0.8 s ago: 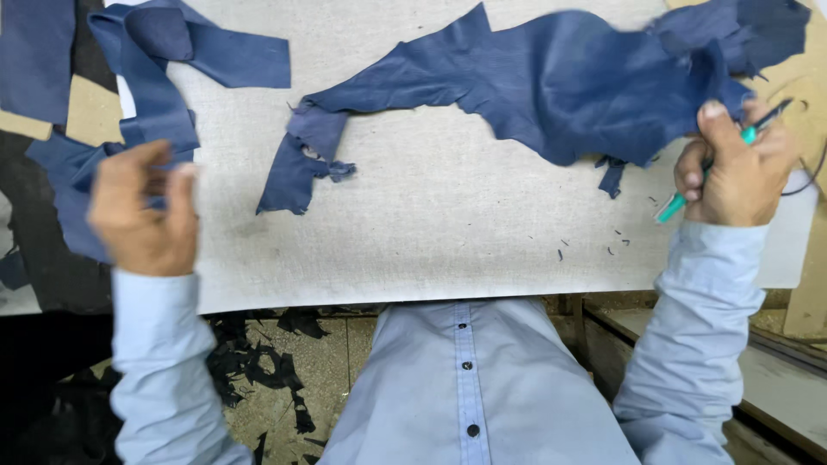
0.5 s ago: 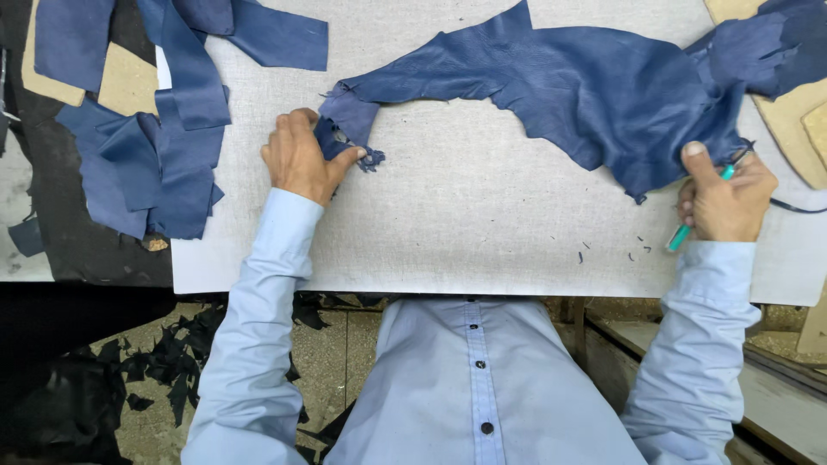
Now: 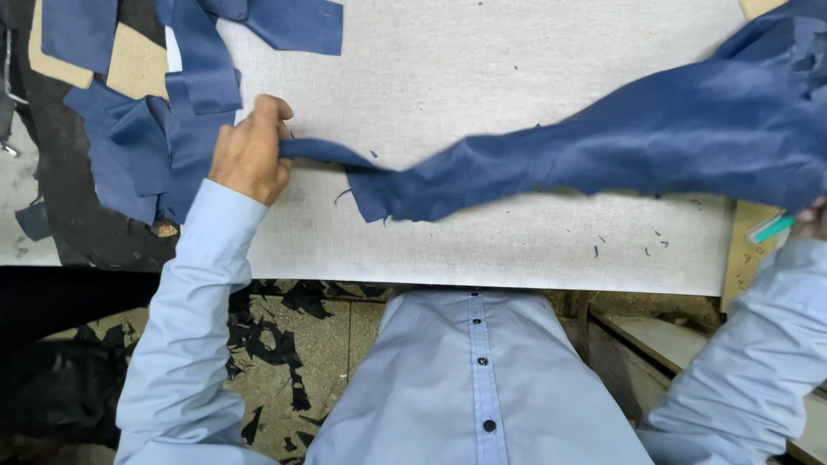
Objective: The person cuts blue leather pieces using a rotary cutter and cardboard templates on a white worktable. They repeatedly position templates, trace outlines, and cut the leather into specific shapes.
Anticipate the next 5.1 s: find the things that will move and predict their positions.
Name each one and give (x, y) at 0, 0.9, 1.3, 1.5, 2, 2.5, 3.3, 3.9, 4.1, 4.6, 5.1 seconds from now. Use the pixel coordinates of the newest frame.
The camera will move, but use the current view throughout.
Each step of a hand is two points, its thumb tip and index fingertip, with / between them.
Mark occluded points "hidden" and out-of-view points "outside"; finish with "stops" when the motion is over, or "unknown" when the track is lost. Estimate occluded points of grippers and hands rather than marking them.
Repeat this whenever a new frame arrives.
large blue leather hide: (633, 136) (616, 159) (543, 42) (478, 180) (475, 171) (474, 170) (481, 147) (455, 151) (468, 158) (481, 160) (499, 170)
green-handled cutter: (773, 229) (739, 252) (655, 253) (608, 253) (625, 171) (617, 175) (570, 201) (568, 193) (576, 197) (518, 229) (530, 234)
rectangular blue leather piece: (80, 28) (80, 28) (80, 28) (80, 28) (80, 28) (80, 28) (80, 28) (80, 28) (80, 28) (80, 28) outside
wide cardboard template: (58, 68) (58, 68) (58, 68) (58, 68) (58, 68) (58, 68) (58, 68) (58, 68) (58, 68) (58, 68) (123, 71)
left hand: (285, 152)/(280, 111) (385, 162)/(363, 160) (194, 104)/(163, 94) (127, 124)/(87, 102) (466, 213)/(403, 148) (457, 224)/(406, 152) (509, 219)/(475, 144) (536, 265)/(516, 188) (504, 261)/(498, 201) (119, 29)/outside (155, 27)/outside
right hand: (799, 133)/(797, 155) (756, 172)/(768, 186) unknown

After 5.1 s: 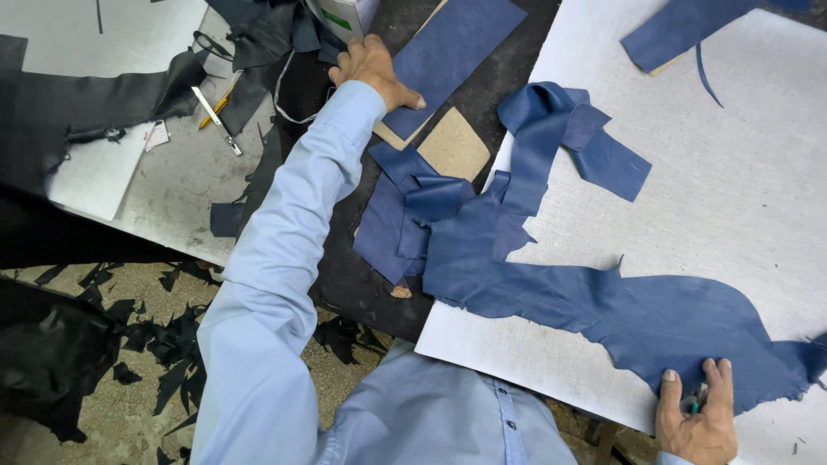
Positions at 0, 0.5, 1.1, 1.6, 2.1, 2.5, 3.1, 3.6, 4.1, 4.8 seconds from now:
rectangular blue leather piece: (452, 54) (433, 43) (413, 53) (413, 53) (428, 38) (447, 20) stops
wide cardboard template: (392, 136) (399, 111) (367, 92) (367, 92) (395, 85) (429, 76) stops
long cardboard template: (454, 146) (454, 146) (459, 156) (444, 162) (458, 103) (458, 103) (458, 103) (458, 103) (458, 103) (471, 80)
folded blue leather scrap: (392, 213) (392, 213) (392, 213) (392, 213) (392, 213) (392, 213) (404, 146) (457, 53) (450, 139) (458, 126)
left hand: (423, 106)/(375, 39) (413, 57)/(397, 15) (448, 166)/(461, 115) (438, 156)/(445, 126) unknown
right hand: (670, 374)/(706, 370) (678, 380)/(709, 377) (679, 381)/(711, 382) (680, 378)/(719, 377) (681, 379)/(709, 376) (683, 370)/(711, 369) (687, 377)/(714, 374) (692, 370)/(721, 367) (688, 375)/(715, 374) (684, 378)/(707, 373)

